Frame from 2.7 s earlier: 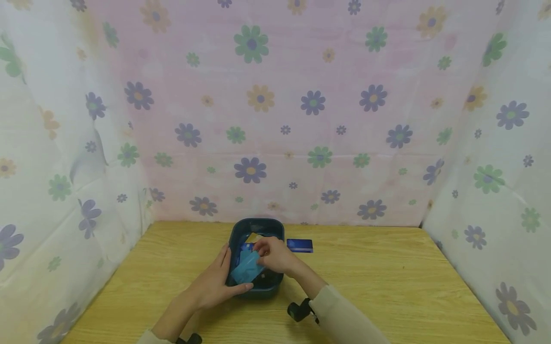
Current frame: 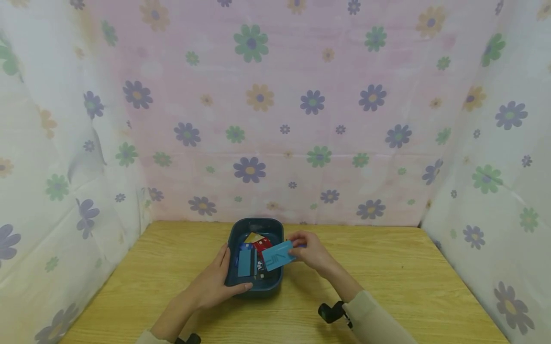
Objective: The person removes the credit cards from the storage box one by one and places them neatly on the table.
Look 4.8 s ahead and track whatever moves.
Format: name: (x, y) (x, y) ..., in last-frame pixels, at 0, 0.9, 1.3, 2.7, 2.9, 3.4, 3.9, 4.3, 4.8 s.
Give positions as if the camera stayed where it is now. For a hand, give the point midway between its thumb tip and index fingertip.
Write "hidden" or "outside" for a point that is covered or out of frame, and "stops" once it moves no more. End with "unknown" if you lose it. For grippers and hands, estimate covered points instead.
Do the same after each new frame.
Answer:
light blue VIP card: (279, 255) (293, 251) (302, 250) (330, 244) stops
right hand: (283, 246) (298, 241) (306, 240) (333, 238) (332, 238) (333, 242) stops

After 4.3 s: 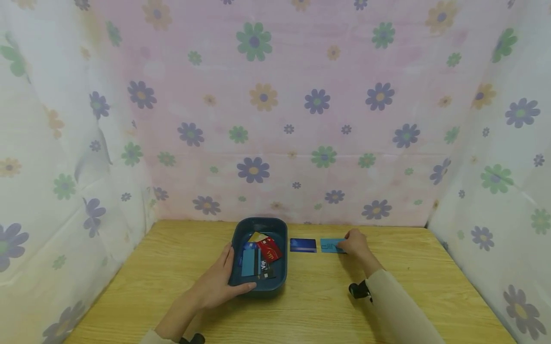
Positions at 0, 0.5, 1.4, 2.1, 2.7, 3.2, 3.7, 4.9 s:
right hand: (336, 243) (336, 243) (335, 243) (337, 242) (334, 245) (328, 250) (319, 254) (286, 260)

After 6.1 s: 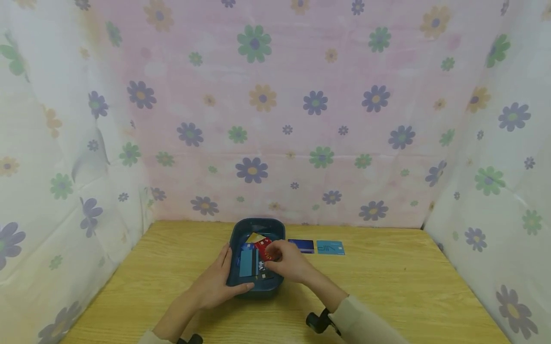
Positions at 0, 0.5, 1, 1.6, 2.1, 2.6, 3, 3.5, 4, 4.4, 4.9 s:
light blue card with black stripe: (249, 263) (249, 263) (249, 263) (248, 263) (248, 262) (248, 266) (248, 267) (247, 269) (245, 271) stops
right hand: (259, 259) (248, 256) (244, 253) (244, 256) (244, 258) (244, 263) (245, 263) (245, 266) (244, 269) (240, 264) (239, 265)

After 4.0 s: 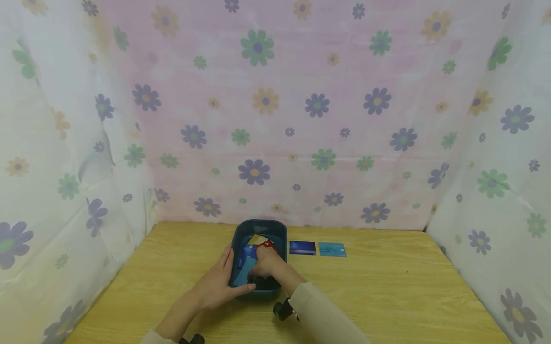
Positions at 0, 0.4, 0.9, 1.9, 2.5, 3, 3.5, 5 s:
light blue card with black stripe: (247, 272) (245, 273) (246, 274) (249, 273) (250, 272) (253, 268) (260, 265) (285, 258)
right hand: (246, 270) (242, 265) (241, 266) (248, 264) (250, 263) (254, 257) (261, 254) (288, 249)

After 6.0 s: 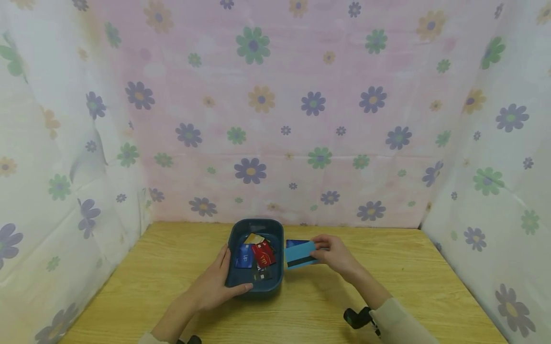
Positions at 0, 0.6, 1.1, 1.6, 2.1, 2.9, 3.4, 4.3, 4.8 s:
light blue card with black stripe: (301, 255) (315, 255) (332, 257) (345, 255) (355, 250) stops
right hand: (305, 247) (319, 248) (337, 250) (351, 248) (361, 245) stops

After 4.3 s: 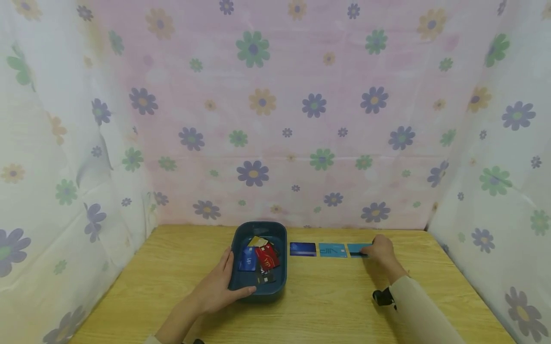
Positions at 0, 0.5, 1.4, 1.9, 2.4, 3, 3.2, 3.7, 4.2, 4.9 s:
right hand: (362, 249) (361, 247) (354, 247) (340, 248) (322, 253) (304, 254) (297, 255) (280, 257) (261, 258) (252, 249)

